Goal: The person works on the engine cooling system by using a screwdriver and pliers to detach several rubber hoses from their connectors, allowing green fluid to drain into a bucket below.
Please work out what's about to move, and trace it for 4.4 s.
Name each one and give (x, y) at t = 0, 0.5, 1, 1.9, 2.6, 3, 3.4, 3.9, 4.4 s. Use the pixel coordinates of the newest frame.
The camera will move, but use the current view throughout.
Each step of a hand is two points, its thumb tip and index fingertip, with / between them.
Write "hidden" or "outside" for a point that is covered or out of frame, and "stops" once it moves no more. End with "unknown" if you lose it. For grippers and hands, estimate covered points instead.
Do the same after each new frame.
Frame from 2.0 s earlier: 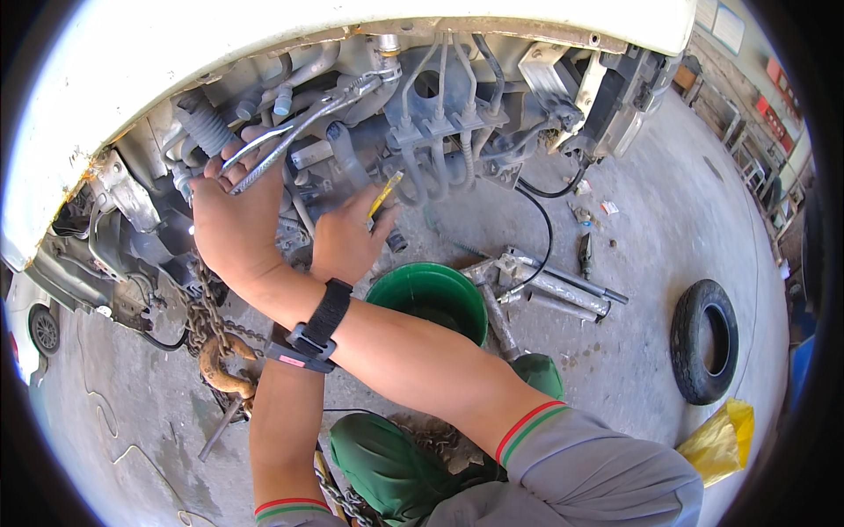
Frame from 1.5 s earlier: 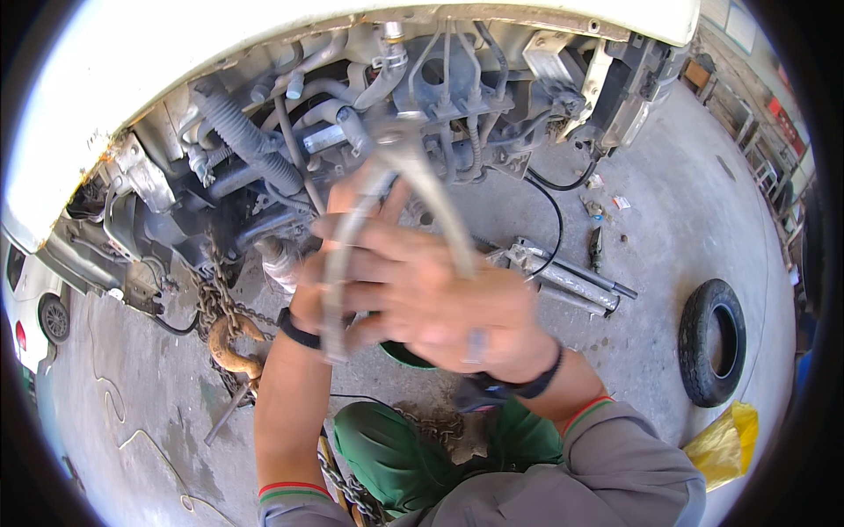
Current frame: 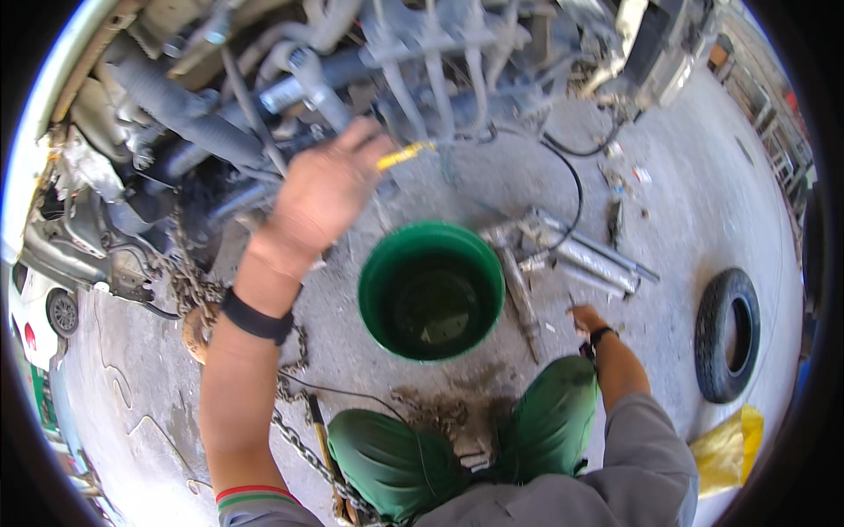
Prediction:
silver slip-joint pliers: (575, 311) (559, 319) stops
yellow and red screwdriver: (393, 159) (410, 157) (399, 159) (410, 156) (386, 148) (361, 140) (384, 155) (408, 92) (459, 141)
gray rubber coolant hose with elbow: (332, 111) (355, 107) (345, 111) (355, 108) (333, 104) (301, 102) (322, 121) (350, 84) (355, 30)
left hand: (371, 172)/(387, 146) (390, 169)/(404, 147) (379, 173)/(387, 153) (386, 167)/(395, 148) (362, 155)/(370, 145) (357, 147)/(370, 128) (375, 166)/(384, 147) (429, 78)/(440, 92) (358, 89)/(337, 52)
right hand: (566, 311)/(569, 318) (578, 298)/(587, 296) outside outside (566, 158)/(557, 147) (568, 322)/(576, 320) (550, 328)/(566, 326) (518, 237)/(521, 200) (523, 287)/(537, 196)

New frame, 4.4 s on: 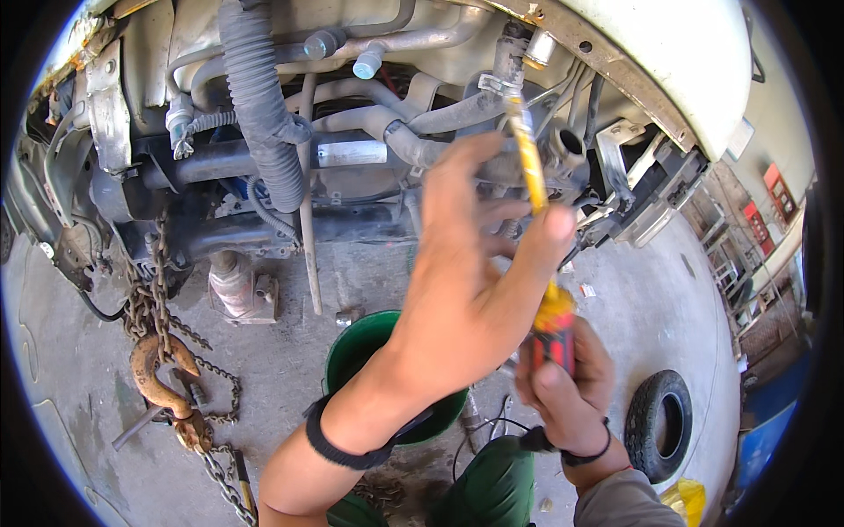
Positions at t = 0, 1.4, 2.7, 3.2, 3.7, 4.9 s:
yellow and red screwdriver: (549, 283) (658, 171) (672, 164) (672, 162) (678, 156) (724, 60)
gray rubber coolant hose with spring clamp: (464, 112) (464, 112) (464, 112) (505, 79) (504, 96) (472, 100)
left hand: (513, 228)/(461, 165) (326, 360)/(325, 363) (357, 315)/(349, 297) (523, 107)/(484, 111) (521, 124)/(482, 124) (509, 102)/(478, 104)
right hand: (571, 385)/(562, 321) (702, 188)/(652, 191) (714, 171)/(669, 196) (716, 169)/(679, 207) (726, 156)/(690, 185) unknown

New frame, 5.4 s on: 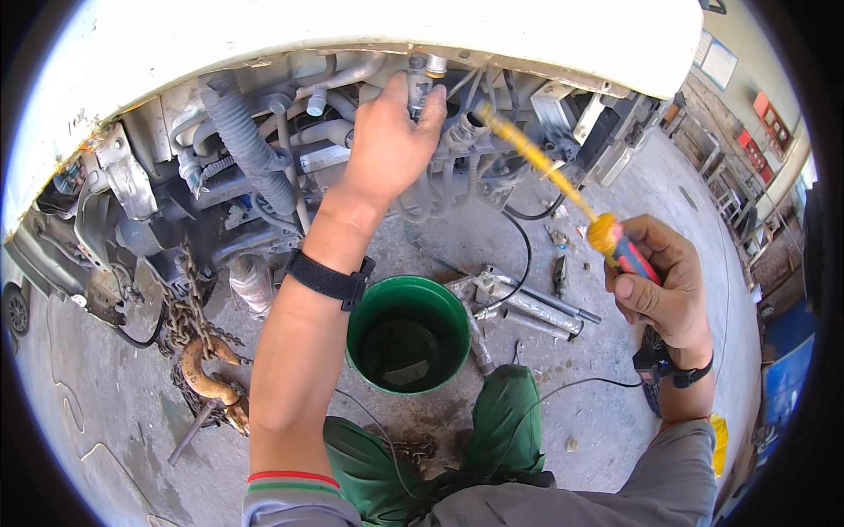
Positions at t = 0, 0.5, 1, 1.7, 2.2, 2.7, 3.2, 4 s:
yellow and red screwdriver: (597, 224) (572, 169) (564, 105) (569, 80) (567, 95) (568, 152) (569, 215) (549, 232)
gray rubber coolant hose with elbow: (452, 138) (452, 138) (452, 138) (452, 138) (418, 216) (397, 214) (407, 243) (407, 248)
gray rubber coolant hose with spring clamp: (417, 97) (411, 94) (410, 95) (437, 122) (424, 160) (397, 168) (403, 223) (396, 231)
left hand: (441, 96)/(422, 93) (436, 93)/(412, 95) (439, 97)/(413, 91) (448, 147)/(430, 118) (423, 180)/(422, 141) (368, 192)/(416, 164) (365, 219)/(421, 199) (382, 218)/(421, 206)
right hand: (618, 276)/(612, 234) (597, 203)/(584, 206) (595, 116)/(599, 156) (601, 83)/(604, 101) (594, 104)/(604, 136) (590, 183)/(578, 177) (590, 246)/(575, 236) (572, 258)/(551, 249)

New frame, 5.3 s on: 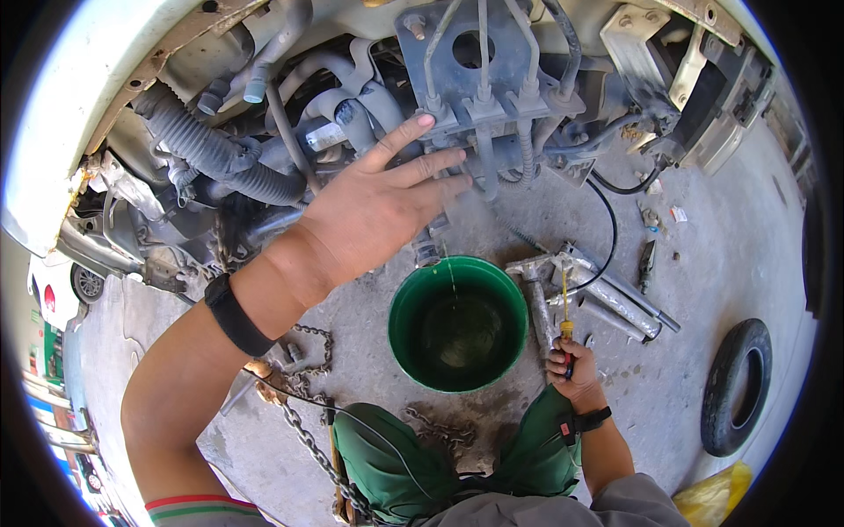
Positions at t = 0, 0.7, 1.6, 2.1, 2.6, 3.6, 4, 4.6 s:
gray rubber coolant hose with elbow: (414, 231) (421, 235) (424, 235) (424, 236) (424, 235) (421, 233) (418, 224) (430, 214)
gray rubber coolant hose with spring clamp: (389, 116) (393, 111) (392, 109) (389, 102) (388, 101) (436, 211) (436, 199) (455, 182)
left hand: (412, 212)/(441, 197) (408, 208)/(448, 193) (410, 206)/(456, 189) (411, 205)/(457, 185) (411, 204)/(457, 185) (402, 201)/(461, 183) (413, 211)/(456, 181) (391, 185)/(469, 164)

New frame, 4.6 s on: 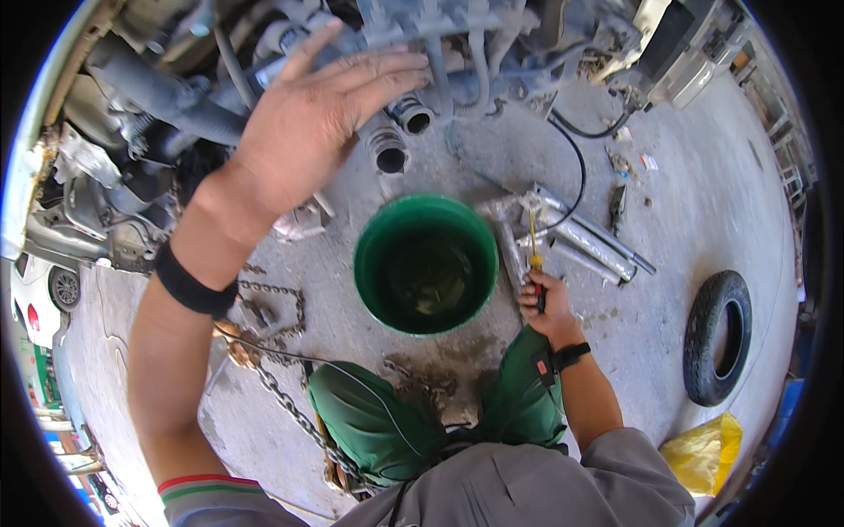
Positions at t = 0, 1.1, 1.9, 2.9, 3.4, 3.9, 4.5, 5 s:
silver slip-joint pliers: hidden hidden hidden (552, 307) (552, 307) (548, 311) (611, 274) (360, 298)
yellow and red screwdriver: (535, 260) (532, 261) (538, 268) (612, 251) (564, 301) (562, 298) (619, 272) (490, 293)
gray rubber coolant hose with elbow: (382, 138) (285, 125) (296, 28) stops
gray rubber coolant hose with spring clamp: (409, 109) (343, 97) outside stops
left hand: (339, 109)/(420, 78) (362, 122)/(386, 73) (353, 216)/(334, 193) (289, 269)/(293, 265) (275, 287)/(280, 283) (310, 295)/(312, 291) (331, 287)/(330, 285) (417, 349)/(392, 248)
right hand: (533, 273)/(532, 279) (529, 275)/(528, 281) (533, 286)/(535, 290) (601, 267)/(599, 267) (559, 317)/(564, 322) (559, 315)/(568, 315) (610, 284)/(615, 281) (480, 305)/(484, 287)

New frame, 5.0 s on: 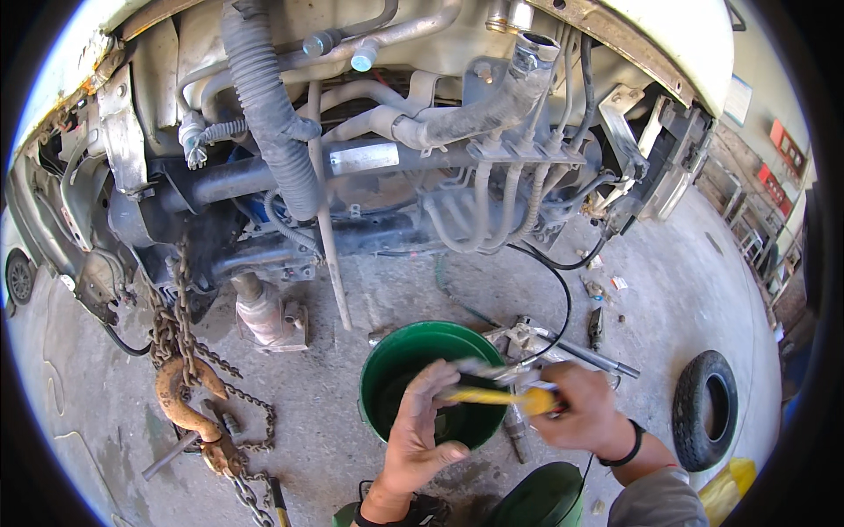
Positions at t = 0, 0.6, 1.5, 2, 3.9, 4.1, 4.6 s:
silver slip-joint pliers: (508, 378) (380, 404) (352, 406) (354, 412) (378, 402) (384, 404) (382, 411)
yellow and red screwdriver: (530, 401) (410, 434) (350, 439) (334, 428) (358, 429) (363, 429) (367, 426)
gray rubber coolant hose with elbow: (481, 116) (481, 116) (481, 116) (481, 116) (435, 67) (421, 72) (462, 96)
gray rubber coolant hose with spring clamp: (490, 93) (490, 93) (490, 93) (490, 93) (426, 54) (441, 74) (481, 99)
left hand: (475, 457)/(434, 364) (410, 402)/(422, 405) (361, 418)/(352, 419) (335, 412)/(333, 417) (366, 412)/(358, 424) (371, 411)/(363, 421) (373, 409)/(369, 414)
right hand: (518, 414)/(527, 394) (432, 448)/(433, 419) (393, 484)/(401, 443) (499, 220)/(545, 145) (428, 130)/(486, 81) (446, 150)/(493, 83) (471, 163)/(495, 75)

